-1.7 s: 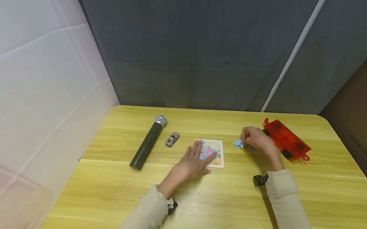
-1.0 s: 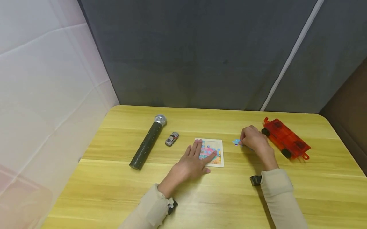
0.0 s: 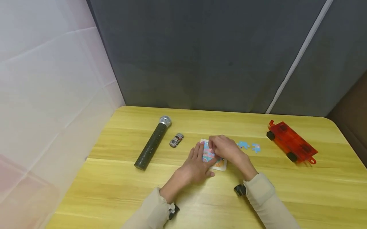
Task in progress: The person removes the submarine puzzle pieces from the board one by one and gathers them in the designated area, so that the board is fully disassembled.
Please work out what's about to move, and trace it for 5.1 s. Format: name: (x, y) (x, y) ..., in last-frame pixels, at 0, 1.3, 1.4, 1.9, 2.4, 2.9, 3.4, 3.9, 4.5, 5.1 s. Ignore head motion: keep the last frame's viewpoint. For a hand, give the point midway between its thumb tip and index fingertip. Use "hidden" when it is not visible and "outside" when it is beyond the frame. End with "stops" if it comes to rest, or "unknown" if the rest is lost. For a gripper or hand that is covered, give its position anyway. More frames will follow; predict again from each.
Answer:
blue and lilac corner puzzle piece: (205, 145) (204, 145) (204, 145) (216, 137) (231, 144) (229, 145) hidden hidden hidden (230, 143)
pink and blue edge puzzle piece: (222, 154) (222, 154) (222, 154) (222, 154) (222, 154) (222, 154) (222, 154) (222, 154) (222, 154) (257, 160)
right hand: (204, 148) (200, 144) (200, 143) (209, 136) (222, 141) (218, 141) (214, 154) (214, 153) (214, 152) (247, 157)

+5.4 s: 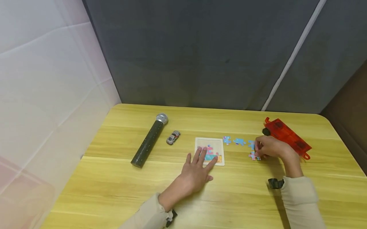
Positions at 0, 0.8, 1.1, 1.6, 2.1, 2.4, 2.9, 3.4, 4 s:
pink center puzzle piece: (210, 150) (210, 150) (210, 150) (209, 151) (213, 148) (233, 156) (240, 154) stops

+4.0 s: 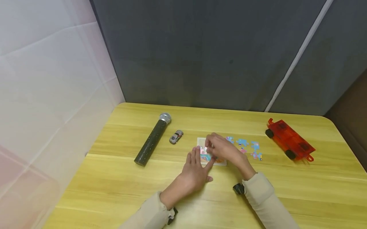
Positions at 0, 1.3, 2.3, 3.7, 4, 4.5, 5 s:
pink and white edge puzzle piece: (204, 150) (231, 150) hidden hidden (233, 151) stops
orange corner puzzle piece: (220, 160) (220, 160) (220, 160) (221, 160) (253, 163) (261, 168) (260, 168)
right hand: (199, 149) (225, 147) (211, 157) (215, 154) (243, 158) (251, 162) (237, 160)

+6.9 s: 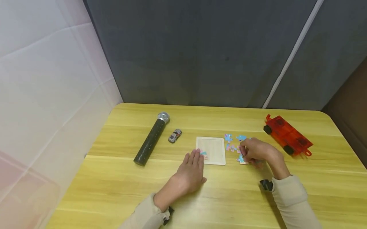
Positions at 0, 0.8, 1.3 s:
right hand: (236, 159) (213, 150) (197, 155)

